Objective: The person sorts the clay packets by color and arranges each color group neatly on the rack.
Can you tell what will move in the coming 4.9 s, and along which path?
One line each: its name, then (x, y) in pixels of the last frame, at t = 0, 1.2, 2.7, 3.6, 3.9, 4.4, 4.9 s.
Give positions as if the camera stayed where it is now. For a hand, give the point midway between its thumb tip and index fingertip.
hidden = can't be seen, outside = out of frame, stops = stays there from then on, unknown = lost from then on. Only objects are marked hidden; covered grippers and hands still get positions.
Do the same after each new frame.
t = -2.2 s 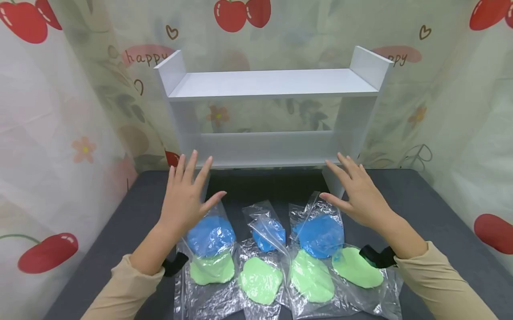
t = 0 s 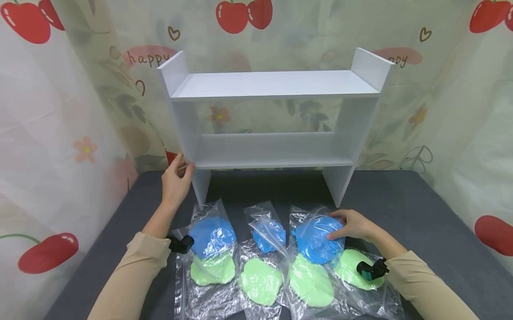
large blue clay packet: (319, 239) (318, 231) (312, 194) (301, 160) (294, 145) (280, 113) (263, 88)
right hand: (324, 224) (325, 214) (322, 175) (315, 141) (311, 126) (300, 98) (284, 77)

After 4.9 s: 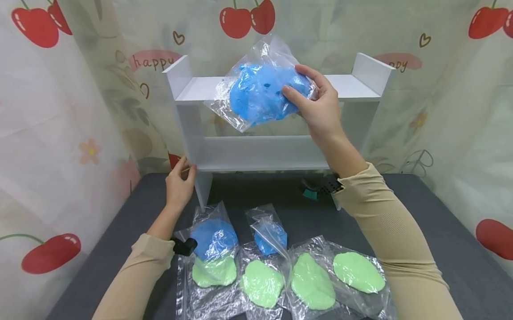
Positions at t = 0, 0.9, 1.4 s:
large blue clay packet: (267, 92) (241, 78) (226, 81)
right hand: (287, 81) (264, 69) (253, 75)

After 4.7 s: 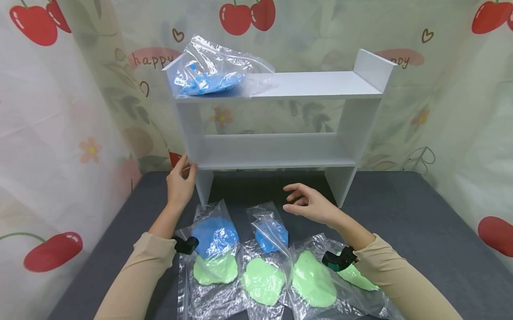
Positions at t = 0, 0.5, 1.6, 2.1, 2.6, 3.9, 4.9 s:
small blue clay packet: (272, 235) (272, 235) (271, 235) (271, 236) (270, 231) (274, 212) (287, 166)
right hand: (283, 197) (283, 216) (276, 229) (274, 233) (275, 228) (282, 208) (301, 167)

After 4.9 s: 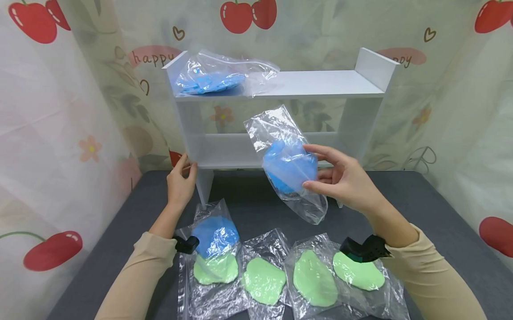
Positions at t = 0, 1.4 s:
small blue clay packet: (289, 166) (281, 64)
right hand: (303, 167) (289, 65)

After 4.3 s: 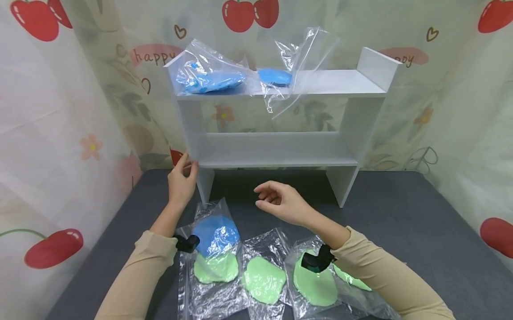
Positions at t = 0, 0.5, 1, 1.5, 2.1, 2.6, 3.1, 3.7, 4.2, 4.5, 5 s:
round blue clay packet: (216, 235) (216, 235) (216, 235) (215, 235) (215, 236) (219, 233) (225, 229) (238, 224) (245, 218) (247, 216) (251, 209)
right hand: (256, 197) (244, 219) (237, 225) (229, 227) (227, 227) (230, 225) (234, 218) (248, 218) (257, 212) (261, 211) (267, 205)

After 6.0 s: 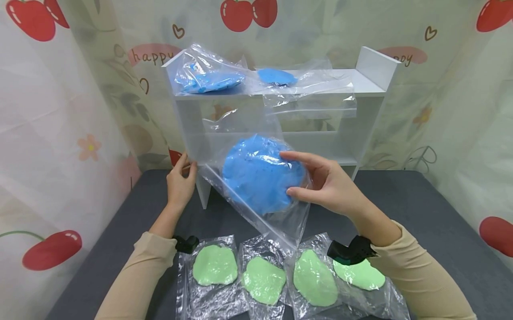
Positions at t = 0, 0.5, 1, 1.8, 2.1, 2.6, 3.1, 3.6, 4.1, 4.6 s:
round blue clay packet: (263, 174) (279, 139) (300, 96) (334, 65) (342, 65) (340, 76) (339, 79) stops
right hand: (285, 176) (301, 140) (321, 101) (347, 72) (352, 70) (346, 73) (345, 74) (349, 71) (360, 85) (352, 111)

